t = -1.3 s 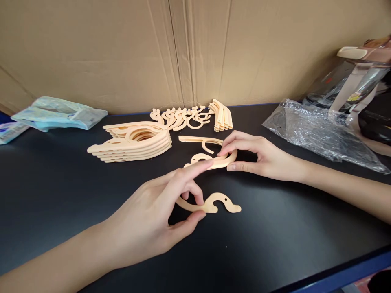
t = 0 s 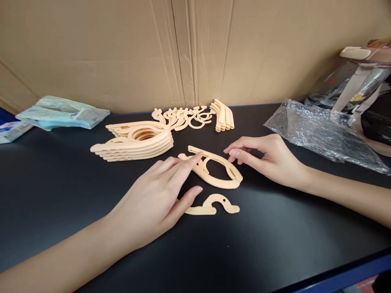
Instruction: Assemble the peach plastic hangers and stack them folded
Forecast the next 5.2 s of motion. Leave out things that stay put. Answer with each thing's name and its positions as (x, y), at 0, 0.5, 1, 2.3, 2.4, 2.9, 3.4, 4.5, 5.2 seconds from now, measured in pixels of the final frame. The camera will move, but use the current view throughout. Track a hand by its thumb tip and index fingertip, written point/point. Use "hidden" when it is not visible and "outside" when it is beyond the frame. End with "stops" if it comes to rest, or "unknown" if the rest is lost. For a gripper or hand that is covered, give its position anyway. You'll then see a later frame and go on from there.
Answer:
peach folding hanger: (214, 170) (203, 186) (197, 183) (192, 169) (192, 169) (189, 166) (182, 164) (181, 166) (183, 168)
peach notched hanger extension: (206, 209) (192, 242) (192, 243) (231, 213) (245, 197) (260, 177) (251, 162) (252, 186) (251, 196)
left hand: (197, 186)/(202, 159) (195, 184)/(205, 175) (199, 190)/(204, 164) (197, 193)/(205, 195) (198, 193)/(204, 195) (199, 193)/(206, 188) (230, 190)/(227, 195) (229, 193)/(229, 190) (230, 198)/(230, 194)
right hand: (230, 153)/(226, 158) (227, 180)/(211, 172) (228, 211)/(217, 196) (236, 189)/(225, 198) (238, 180)/(228, 189) (243, 180)/(249, 169) (251, 170)/(256, 171) (249, 187)/(262, 196) (242, 200)/(256, 196)

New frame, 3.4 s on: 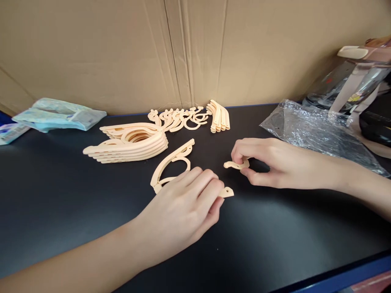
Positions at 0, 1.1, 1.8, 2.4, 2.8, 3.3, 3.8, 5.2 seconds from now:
peach folding hanger: (174, 167) (173, 169) (175, 171) (181, 169) (191, 168) (195, 177) (224, 190) (199, 195)
peach notched hanger extension: (244, 164) (244, 189) (243, 199) (239, 184) (235, 204) hidden hidden hidden
left hand: (221, 193)/(219, 197) (220, 196)/(221, 193) (221, 200)/(222, 197) (223, 206)/(224, 210) (231, 218)/(227, 214) (172, 172)/(184, 173) (181, 187)/(199, 179) (190, 207)/(198, 176)
right hand: (244, 172)/(249, 173) (241, 190)/(254, 198) (233, 203)/(248, 198) (232, 191)/(240, 177) (228, 222)/(235, 206) (243, 210)/(227, 213) (234, 163)/(225, 166) (221, 207)/(218, 185)

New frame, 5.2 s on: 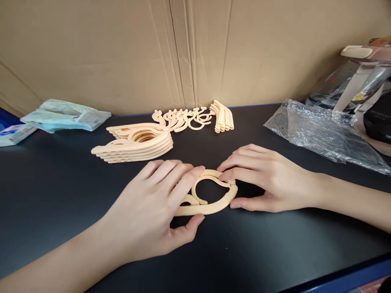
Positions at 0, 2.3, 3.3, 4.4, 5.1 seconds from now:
peach folding hanger: (206, 194) hidden (119, 181) stops
peach notched hanger extension: hidden hidden hidden (180, 123) (216, 184)
right hand: (229, 206)/(224, 184) (230, 192)/(222, 185) (225, 156)/(222, 152) (178, 123)/(185, 126) (230, 218)/(229, 215)

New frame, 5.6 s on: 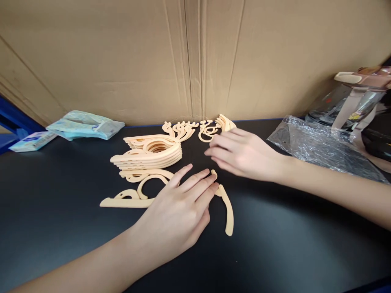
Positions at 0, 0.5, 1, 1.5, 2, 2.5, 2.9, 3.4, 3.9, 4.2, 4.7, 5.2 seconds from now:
peach notched hanger extension: (224, 195) (222, 196) (222, 196) (222, 196) (219, 189) (221, 190) (221, 190) (221, 190) (221, 190) (221, 190) (228, 203) (228, 203)
peach notched hanger extension: hidden (181, 133) (200, 134) (217, 191) (216, 192) (216, 192) (216, 192) (216, 192) (217, 194) (218, 194) (219, 202) (219, 203)
peach hanger hook: hidden hidden hidden hidden hidden hidden (207, 132) (208, 129) (232, 179) (236, 182) (234, 192) (234, 192)
left hand: (210, 200)/(220, 187) (211, 200)/(219, 186) (208, 194)/(217, 182) (201, 184)/(207, 174) (201, 187)/(210, 180) (202, 187)/(210, 179) (201, 187)/(212, 176) (201, 186)/(210, 175) (203, 187)/(211, 175) (207, 194)/(218, 189) (211, 194)/(220, 190) (211, 195)/(221, 190)
right hand: (213, 157)/(211, 155) (188, 132)/(192, 137) (203, 133)/(208, 134) (232, 207)/(227, 199) (229, 212)/(227, 203) (222, 134)/(226, 136) (208, 131)/(213, 135) (211, 125)/(211, 130) (244, 179)/(246, 182) (250, 188)/(249, 188) (242, 140)/(237, 138) (233, 126)/(234, 121)

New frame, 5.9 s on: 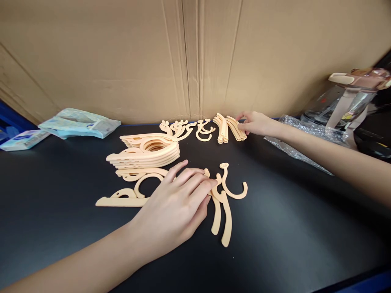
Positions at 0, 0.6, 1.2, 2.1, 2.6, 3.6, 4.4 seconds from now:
peach notched hanger extension: (225, 201) (225, 201) (225, 201) (225, 201) (230, 205) (238, 214) (238, 214)
peach notched hanger extension: (216, 201) (216, 201) (216, 201) (216, 201) (220, 206) (226, 216) (226, 216)
peach hanger hook: (231, 190) (231, 190) (231, 190) (231, 190) (231, 190) (260, 139) (232, 162)
peach curved hanger arm: (234, 129) (232, 129) (237, 129) (245, 169) (219, 160) stops
peach curved hanger arm: (238, 127) (237, 128) (240, 128) (248, 165) (220, 155) stops
left hand: (208, 194)/(218, 188) (208, 193)/(217, 187) (207, 193)/(218, 187) (206, 189)/(213, 182) (208, 195)/(220, 187) (209, 188)/(211, 173) (207, 200)/(207, 183)
right hand: (239, 128)/(235, 123) (234, 129)/(233, 122) (238, 130)/(239, 121) (249, 173)/(237, 159) (229, 163)/(222, 151) (248, 148)/(247, 155) (240, 162)/(239, 163)

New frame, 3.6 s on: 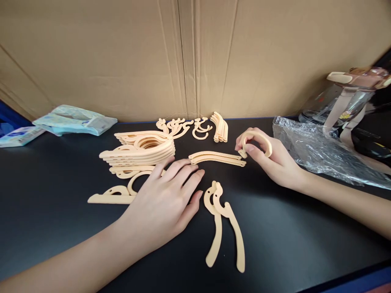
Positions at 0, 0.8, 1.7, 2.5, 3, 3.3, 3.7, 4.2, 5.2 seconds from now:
peach hanger hook: (253, 138) (225, 161) (226, 168) (225, 159) (223, 180) (225, 170) (224, 208) (228, 151) (227, 153)
peach curved hanger arm: (216, 160) (216, 160) (216, 169) (224, 151) (224, 177) (226, 171) (213, 196) (198, 193) (208, 191)
left hand: (202, 187)/(205, 172) (200, 198)/(201, 182) (199, 191)/(203, 175) (198, 189)/(203, 158) (197, 192)/(204, 176) (199, 194)/(212, 160) (207, 220)/(221, 179) (201, 196)/(212, 189) (209, 195)/(209, 184)
right hand: (243, 147)/(241, 153) (234, 160)/(233, 162) (236, 168)/(236, 171) (238, 165)/(240, 168) (227, 195)/(237, 209) (229, 190)/(238, 202) (230, 230)/(247, 233) (230, 166)/(233, 169) (229, 167)/(221, 144)

